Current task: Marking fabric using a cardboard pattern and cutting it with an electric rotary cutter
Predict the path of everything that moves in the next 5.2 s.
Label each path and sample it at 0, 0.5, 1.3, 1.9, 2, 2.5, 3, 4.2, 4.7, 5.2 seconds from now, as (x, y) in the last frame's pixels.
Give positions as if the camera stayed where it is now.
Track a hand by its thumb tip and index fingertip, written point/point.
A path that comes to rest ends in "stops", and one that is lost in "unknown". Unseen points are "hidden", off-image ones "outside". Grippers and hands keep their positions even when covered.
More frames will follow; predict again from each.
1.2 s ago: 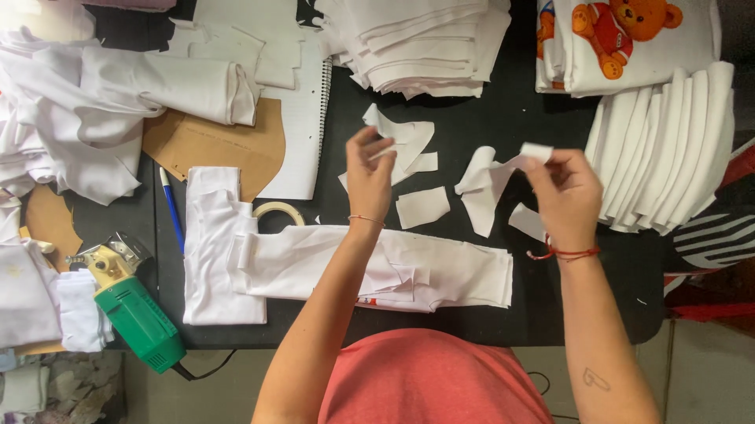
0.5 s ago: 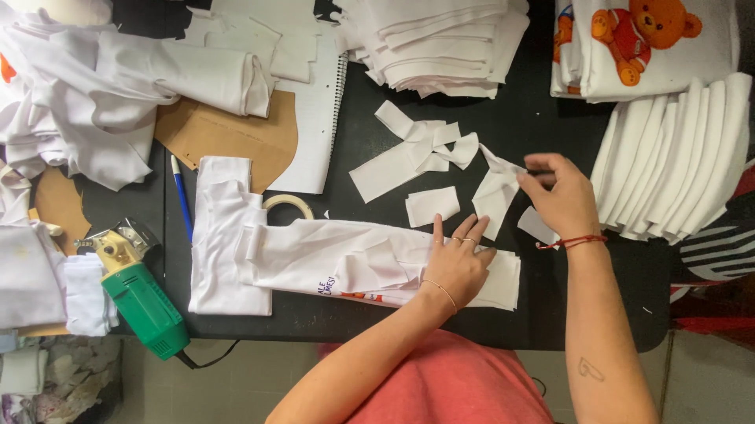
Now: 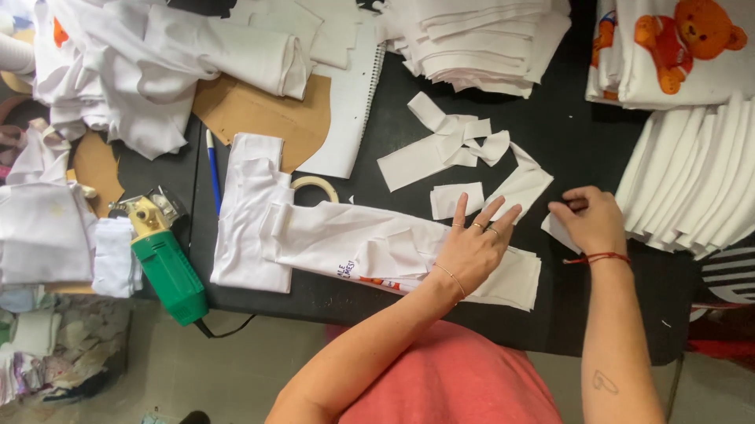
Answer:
small white fabric piece: (559, 231) (512, 240) (459, 241) (505, 245) (510, 243) hidden hidden hidden hidden hidden
crumpled white fabric scrap: hidden hidden hidden hidden hidden hidden (181, 261) (181, 261) (181, 257) (46, 346)
left hand: (501, 244)/(514, 230) (398, 270)/(401, 266) (417, 241)/(415, 229) (449, 211)/(448, 204) (449, 206)/(446, 194) (373, 259)/(378, 240) (235, 355)/(238, 350) unknown
right hand: (553, 206)/(567, 200) (518, 236)/(526, 224) (466, 234)/(466, 226) (519, 236)/(517, 230) (525, 232)/(523, 224) (504, 223)/(517, 201) (304, 294)/(298, 273) (159, 298)/(169, 291) (157, 282)/(165, 265) outside

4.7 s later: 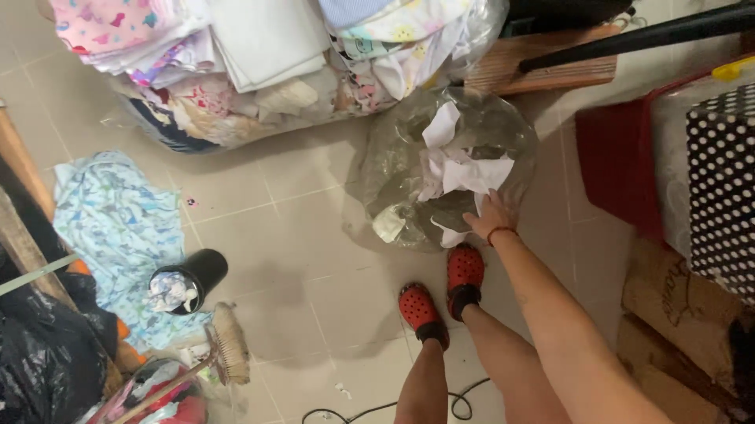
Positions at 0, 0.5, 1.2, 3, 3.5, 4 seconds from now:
crumpled white fabric scrap: (475, 177) (538, 417) outside outside hidden hidden
right hand: (466, 210)/(485, 193) outside unknown

